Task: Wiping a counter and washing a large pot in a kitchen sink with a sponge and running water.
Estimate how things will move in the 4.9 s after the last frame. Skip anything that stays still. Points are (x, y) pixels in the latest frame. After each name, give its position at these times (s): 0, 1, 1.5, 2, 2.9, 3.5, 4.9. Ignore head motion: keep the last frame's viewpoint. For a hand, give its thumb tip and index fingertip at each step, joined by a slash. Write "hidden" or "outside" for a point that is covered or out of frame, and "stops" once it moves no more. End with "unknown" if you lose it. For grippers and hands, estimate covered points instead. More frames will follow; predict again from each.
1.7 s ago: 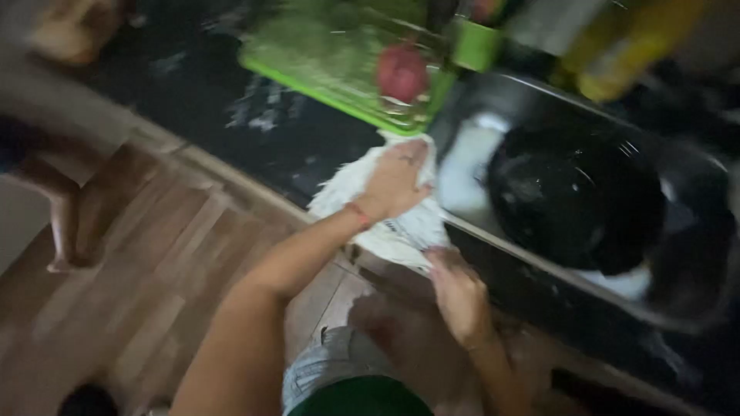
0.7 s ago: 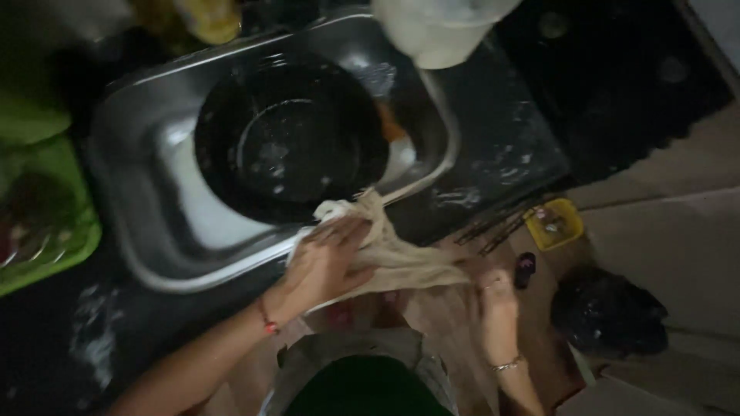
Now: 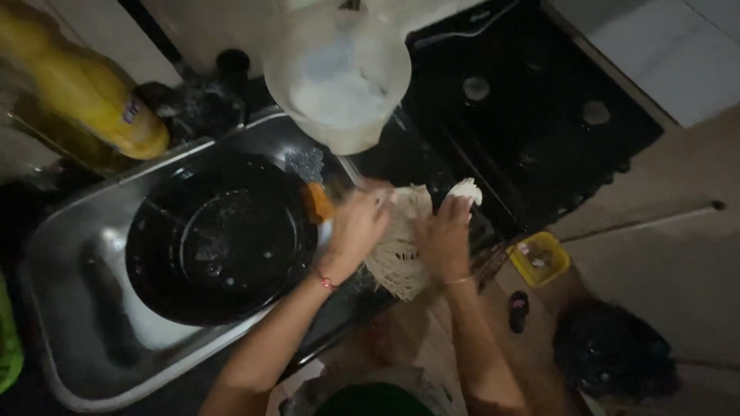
white dishcloth: (405, 240) (372, 147) (340, 99) (389, 160) (362, 265) (221, 241) (249, 249)
translucent plastic jug: (338, 79) (251, 79) (248, 133) (317, 62) (342, 56) stops
left hand: (390, 212)/(386, 195) (245, 163)/(223, 165) (219, 206)/(205, 208) (315, 90)/(288, 89) (261, 148)/(252, 131) (84, 295)/(80, 281) (135, 252)/(126, 253)
right hand: (405, 216)/(444, 196) (351, 113)/(369, 87) (303, 87)/(285, 76) (340, 147)/(333, 143) (304, 272)/(290, 269) (240, 286)/(209, 255) (246, 225)/(258, 218)

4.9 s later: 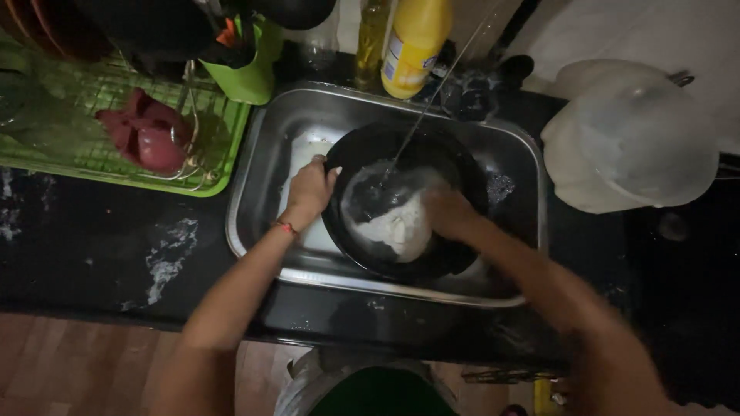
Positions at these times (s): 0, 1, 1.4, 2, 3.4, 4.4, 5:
white dishcloth: (399, 225) (404, 200) (404, 174) (396, 178) (396, 151) (391, 167) (387, 162)
left hand: (337, 170)/(325, 163) (387, 151)/(381, 158) (404, 98)/(402, 103) (396, 134)/(391, 138) (403, 119)/(402, 116) (402, 148)/(401, 138) (403, 131)/(406, 124)
right hand: (415, 207)/(423, 207) (393, 167)/(397, 138) (398, 159)/(402, 147) (399, 144)/(404, 144) (394, 153)/(430, 106) (414, 115)/(419, 135) (408, 147)/(411, 134)

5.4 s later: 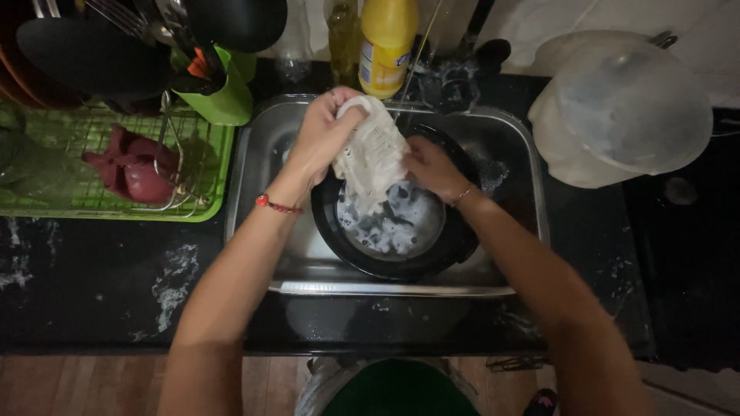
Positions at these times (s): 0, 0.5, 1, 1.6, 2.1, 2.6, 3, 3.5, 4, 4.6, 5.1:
white dishcloth: (372, 156) (404, 152) (397, 204) (392, 202) (419, 133) (396, 173) (372, 145) (385, 158) (395, 174) (397, 165) (394, 178)
left hand: (364, 110)/(369, 103) (389, 175)/(381, 160) (372, 177)/(367, 161) (395, 207)/(387, 176) (411, 175)/(400, 181) (394, 166)/(382, 144) (370, 146)/(364, 127) (368, 130)/(372, 134) (421, 181)/(402, 161) (394, 137)/(397, 141) (415, 178)/(404, 164)
right hand: (401, 155)/(400, 149) (430, 98)/(434, 105) (434, 153)/(435, 149) (403, 181)/(402, 178) (449, 69)/(455, 59) (433, 171)/(438, 168) (375, 169)/(385, 157) (395, 179)/(401, 156) (379, 144)/(373, 146) (421, 118)/(405, 118) (369, 172)/(370, 129)

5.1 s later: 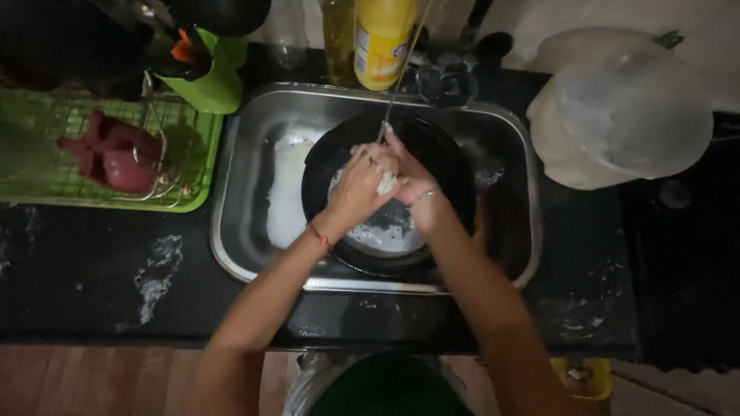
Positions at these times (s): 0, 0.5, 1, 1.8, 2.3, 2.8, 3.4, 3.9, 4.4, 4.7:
white dishcloth: (385, 181) (351, 179) (309, 220) (264, 232) (212, 272) (152, 317) (123, 306) stops
large black pot: (388, 194) (388, 194) (388, 194) (388, 194) (388, 194) (388, 194) (389, 197) (384, 207) (375, 197) (366, 185)
left hand: (406, 182)/(395, 168) (345, 155)/(349, 147) (359, 170)/(384, 132) (330, 138)/(324, 143) (262, 172)/(274, 163) (155, 252)/(147, 246) (319, 200)/(306, 212) (308, 174)/(306, 187) (302, 212)/(291, 224) (324, 212)/(319, 217)
right hand: (359, 174)/(363, 130) (361, 148)/(367, 140) (300, 216)/(301, 196) (222, 265)/(225, 257) (284, 274)/(269, 269) (380, 216)/(383, 214) (456, 185)/(475, 174) (446, 194)/(448, 190) (435, 176)/(441, 162) (409, 170)/(411, 122)

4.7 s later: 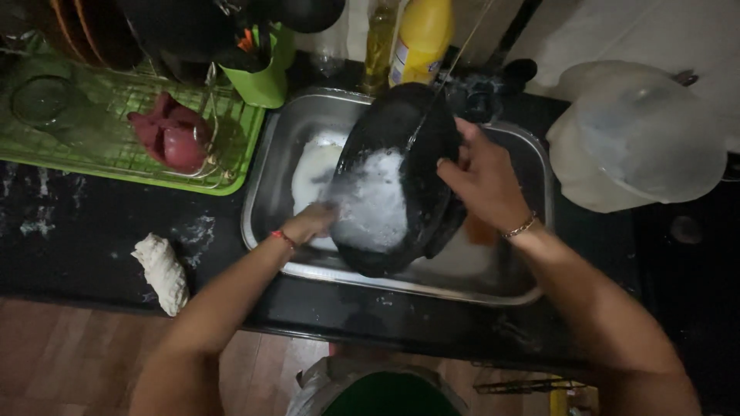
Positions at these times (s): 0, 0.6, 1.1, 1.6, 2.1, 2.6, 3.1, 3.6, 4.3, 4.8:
large black pot: (395, 181) (394, 150) (442, 153) (477, 171) (476, 176) (482, 189) (435, 229) (381, 206) (379, 162) (401, 168)
left hand: (348, 207)/(341, 214) (378, 185)/(366, 192) (405, 184)/(399, 188) (422, 199)/(417, 202) (399, 201)/(387, 211) (378, 202)/(358, 223) (328, 189)/(338, 201) (317, 164)/(288, 187) (342, 224)/(316, 229) (312, 204)/(288, 208)
right hand: (444, 165)/(449, 121) (446, 176)/(420, 145) (503, 191)/(486, 153) (538, 194)/(544, 163) (546, 168)/(552, 124) (567, 182)/(583, 125) (544, 232)/(550, 244) (457, 229)/(464, 226) (447, 156)/(439, 164) (502, 151)/(505, 159)

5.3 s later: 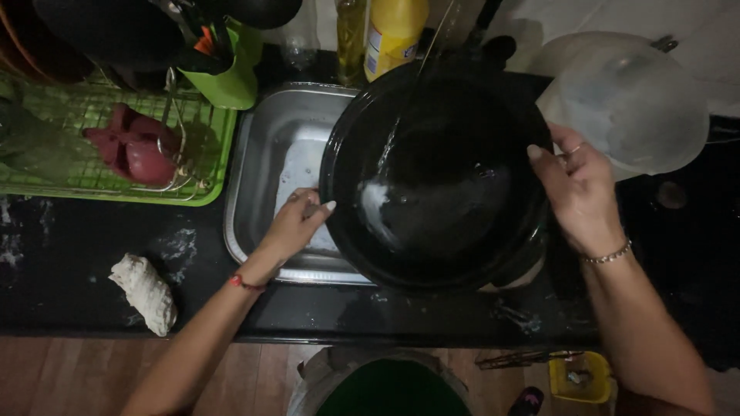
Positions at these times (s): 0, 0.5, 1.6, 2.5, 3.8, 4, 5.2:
large black pot: (436, 176) (454, 180) (381, 183) (400, 156) (456, 175) (482, 165) (686, 56)
left hand: (329, 204)/(317, 213) (365, 199)/(354, 219) (283, 142)/(268, 147) (351, 165)/(356, 138) (435, 197)/(433, 160) (482, 201)/(482, 162) (612, 26)/outside
right hand: (535, 149)/(529, 130) (532, 171)/(537, 135) (472, 191)/(480, 167) (432, 188)/(441, 211) (483, 224)/(475, 228) (489, 218)/(482, 221) outside

